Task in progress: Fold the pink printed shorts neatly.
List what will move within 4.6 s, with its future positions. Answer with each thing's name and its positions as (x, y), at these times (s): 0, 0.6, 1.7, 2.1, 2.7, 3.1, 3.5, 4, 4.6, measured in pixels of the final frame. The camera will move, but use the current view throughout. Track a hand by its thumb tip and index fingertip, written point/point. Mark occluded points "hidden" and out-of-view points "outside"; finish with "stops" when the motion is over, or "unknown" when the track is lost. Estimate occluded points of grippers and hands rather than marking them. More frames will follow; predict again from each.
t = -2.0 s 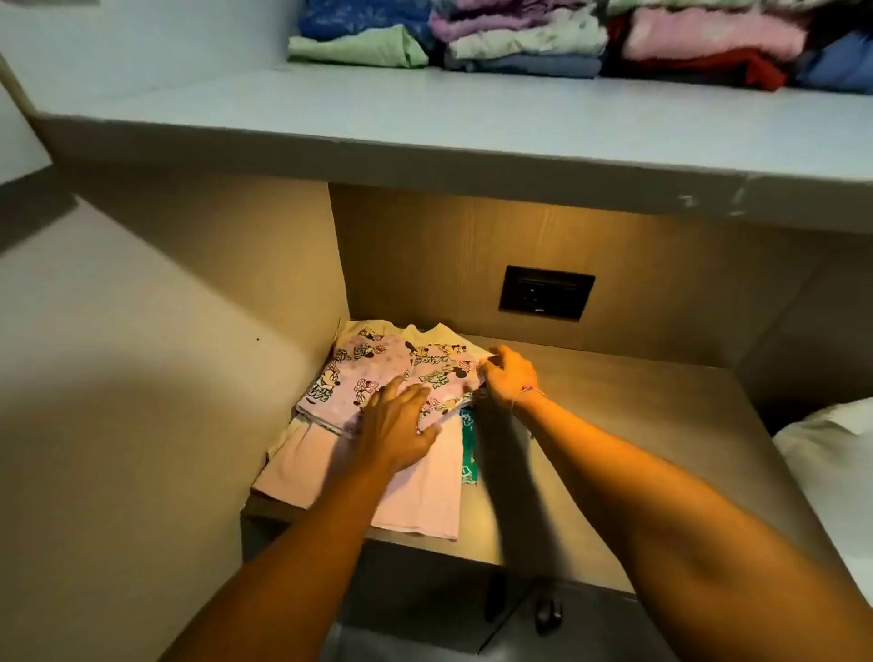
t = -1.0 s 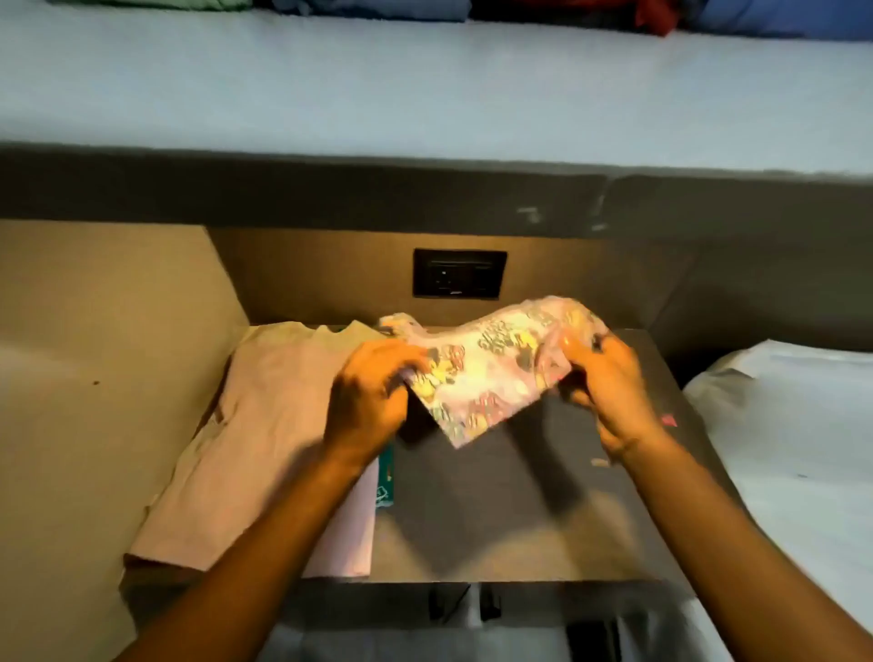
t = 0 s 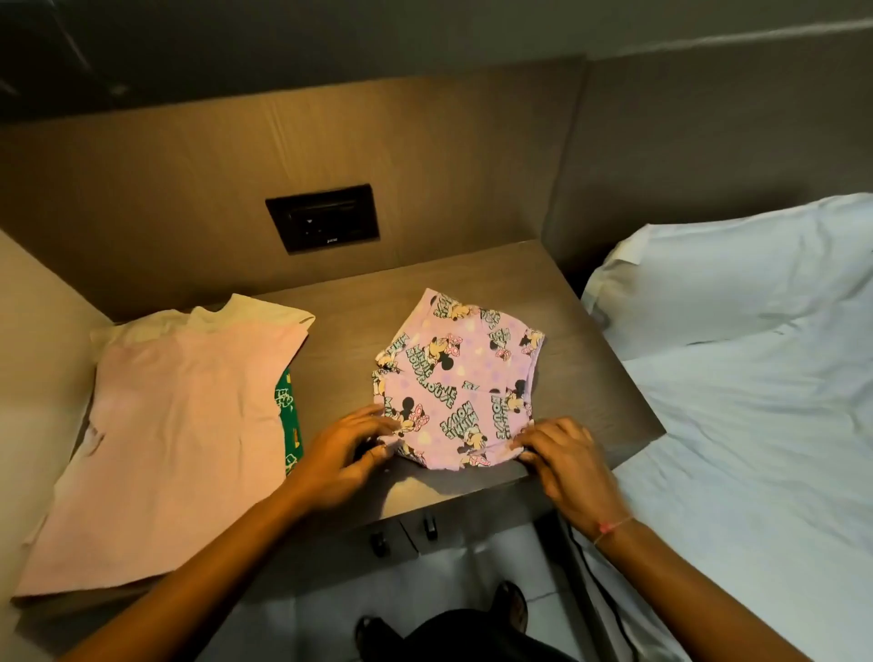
pink printed shorts: (458, 384) (477, 394) (459, 411) (453, 400) (438, 406) (474, 393) (590, 388) stops
left hand: (391, 447)/(403, 435) (448, 327)/(438, 314) (422, 478)/(436, 452) (424, 372)/(414, 360) (418, 412)/(410, 434) (449, 395)/(439, 395) (563, 378)/(539, 363) (587, 412)/(557, 358) (292, 496)/(267, 487)
right hand: (519, 454)/(516, 445) (548, 379)/(550, 378) (507, 478)/(478, 453) (488, 405)/(489, 391) (448, 406)/(464, 373) (482, 395)/(498, 379) (592, 392)/(617, 379) (602, 390)/(602, 352) (324, 365)/(314, 345)

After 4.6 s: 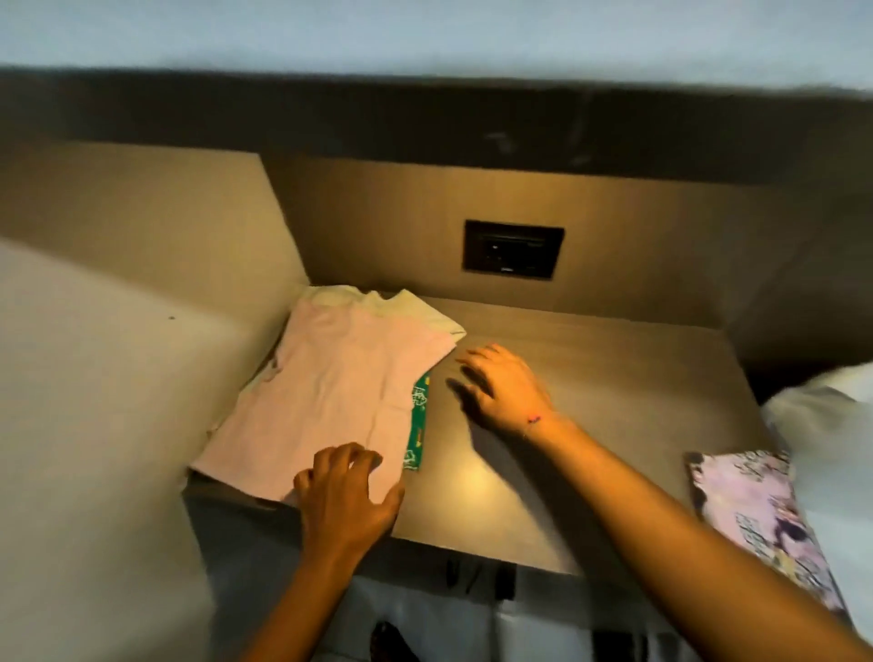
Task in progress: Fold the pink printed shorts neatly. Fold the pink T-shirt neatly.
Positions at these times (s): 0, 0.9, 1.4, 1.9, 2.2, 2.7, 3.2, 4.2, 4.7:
pink T-shirt: (330, 393) (319, 381) (414, 263) (538, 435) (530, 452) (537, 448) (531, 464) (543, 467) (544, 466)
left hand: (400, 489)/(380, 470) (302, 461)/(305, 458) (301, 197)/(308, 196) (429, 472)/(432, 470) (491, 428)/(488, 390) (456, 491)/(455, 462) (421, 546)/(410, 542) (475, 388)/(476, 379) (485, 403)/(485, 389)
right hand: (465, 382)/(461, 359) (420, 330)/(423, 333) (575, 188)/(568, 190) (644, 539)/(638, 522) (598, 446)/(600, 415) (624, 546)/(614, 502) (672, 630)/(651, 588) (681, 466)/(673, 435) (641, 451)/(631, 435)

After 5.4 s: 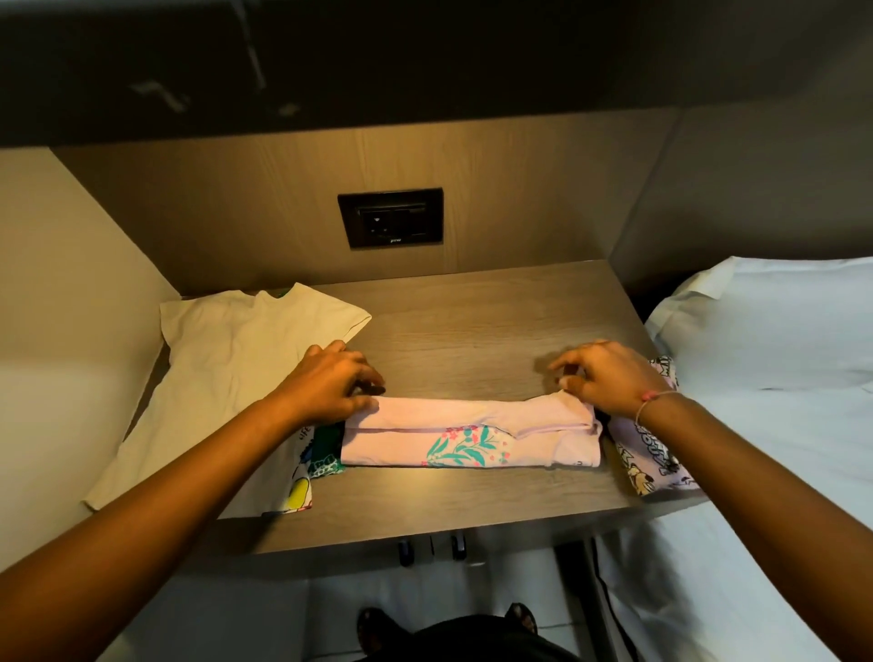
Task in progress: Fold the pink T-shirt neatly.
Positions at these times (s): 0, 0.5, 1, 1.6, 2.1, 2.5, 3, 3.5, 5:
pink T-shirt: (471, 431) (469, 404) (487, 393) (494, 405) (492, 406) (496, 445) (461, 401) (460, 400) (691, 423)
left hand: (380, 398)/(384, 380) (391, 327)/(395, 317) (466, 313)/(469, 285) (464, 493)/(473, 460) (471, 495)/(463, 479) (460, 443)/(460, 436) (435, 350)/(427, 360) (439, 383)/(427, 389) (658, 472)/(628, 385)
right hand: (562, 380)/(548, 368) (555, 429)/(557, 422) (510, 454)/(532, 457) (568, 492)/(517, 462) (521, 489)/(501, 475) (520, 441)/(514, 422) (491, 346)/(495, 348) (476, 393)/(491, 399) (665, 437)/(666, 380)

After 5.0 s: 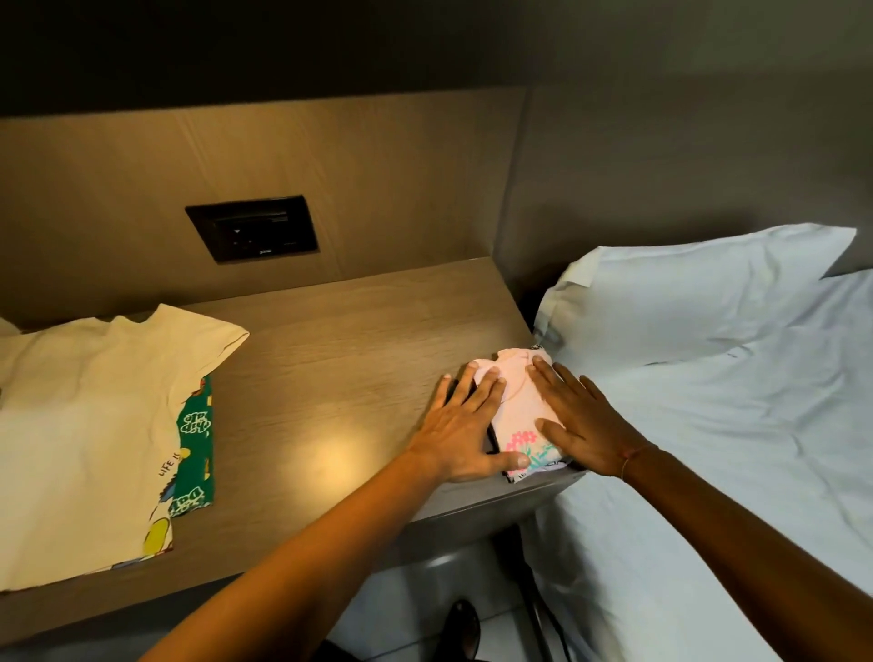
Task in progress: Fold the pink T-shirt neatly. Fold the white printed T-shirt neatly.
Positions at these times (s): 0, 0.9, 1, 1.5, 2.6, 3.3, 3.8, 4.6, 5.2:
pink T-shirt: (522, 410) (460, 399) stops
white printed T-shirt: (89, 437) (95, 429) (90, 431) (45, 401) (277, 313) (333, 423) (324, 421) (316, 446) (322, 435)
left hand: (526, 457)/(502, 376) (141, 547)/(130, 531) (107, 562)/(105, 544) outside (83, 373)/(87, 374) (225, 417)/(213, 379) (191, 566)/(198, 534) (149, 541)/(156, 526) (173, 417)/(175, 419)
right hand: (536, 421)/(535, 367) (213, 374)/(203, 358) (209, 374)/(196, 370) (146, 337)/(146, 336) (420, 309)/(411, 306) (385, 381)/(389, 343) (414, 534)/(410, 490) (439, 485)/(429, 484) (413, 362)/(418, 364)

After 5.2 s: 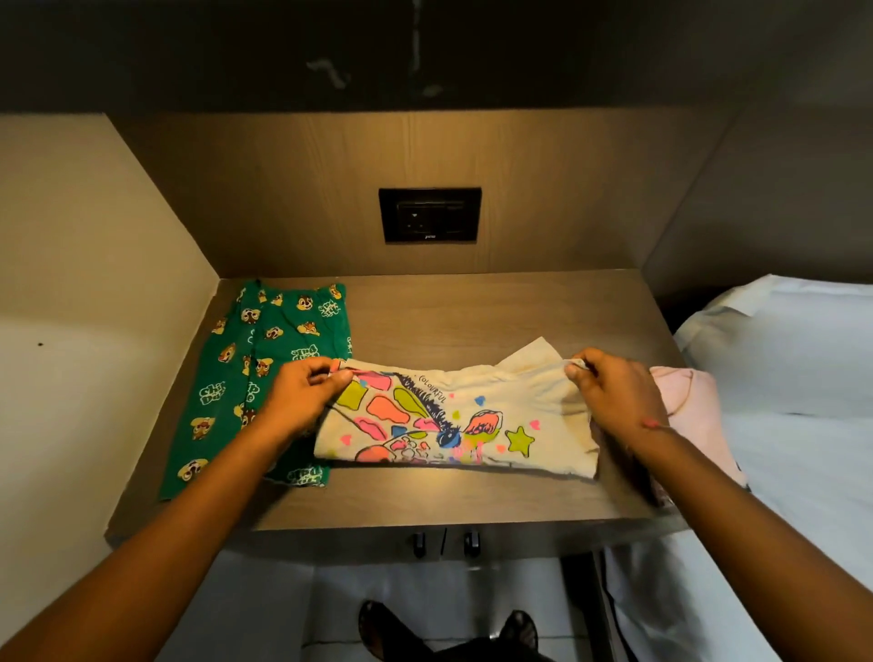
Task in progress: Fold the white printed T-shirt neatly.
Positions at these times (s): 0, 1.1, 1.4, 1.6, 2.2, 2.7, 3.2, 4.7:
white printed T-shirt: (457, 416) (453, 398) (451, 402) (449, 420) (454, 425) (504, 399) (531, 402) (481, 410)
left hand: (348, 373)/(350, 376) (382, 370)/(378, 357) (366, 377)/(369, 366) (361, 415)/(368, 398) (364, 388)/(362, 381) (466, 313)/(466, 300) (469, 433)/(479, 411) (434, 377)/(413, 398)
right hand: (569, 364)/(570, 366) (532, 371)/(530, 360) (551, 371)/(546, 367) (555, 404)/(549, 399) (535, 406)/(536, 398) (540, 465)/(550, 457) (573, 505)/(542, 468) (493, 362)/(504, 376)

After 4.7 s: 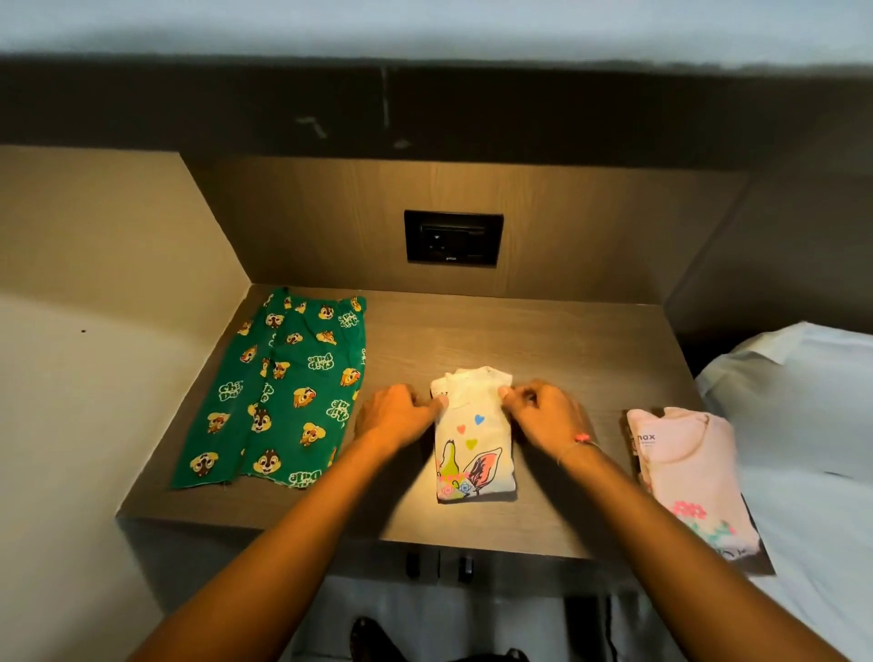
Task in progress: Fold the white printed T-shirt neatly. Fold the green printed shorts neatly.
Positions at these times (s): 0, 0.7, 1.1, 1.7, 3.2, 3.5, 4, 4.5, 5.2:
white printed T-shirt: (473, 434) (462, 429) (598, 433) (755, 485) (695, 464) stops
green printed shorts: (280, 389) (280, 389) (280, 389) (280, 389) (287, 393) (348, 414) (446, 330) (469, 441) (467, 437)
left hand: (442, 397)/(419, 416) (450, 424)/(433, 403) (557, 436)/(525, 358) (697, 518)/(677, 425) (259, 475)/(263, 472) (244, 398)/(247, 391) (303, 318)/(312, 311) (383, 386)/(396, 383) (430, 354)/(438, 323)
right hand: (501, 387)/(511, 402) (480, 430)/(502, 417) (601, 431)/(636, 399) (730, 477)/(752, 425) (394, 362)/(388, 357) (447, 366)/(448, 368) (554, 388)/(552, 383) (543, 497)/(546, 492) (537, 515)/(536, 500)

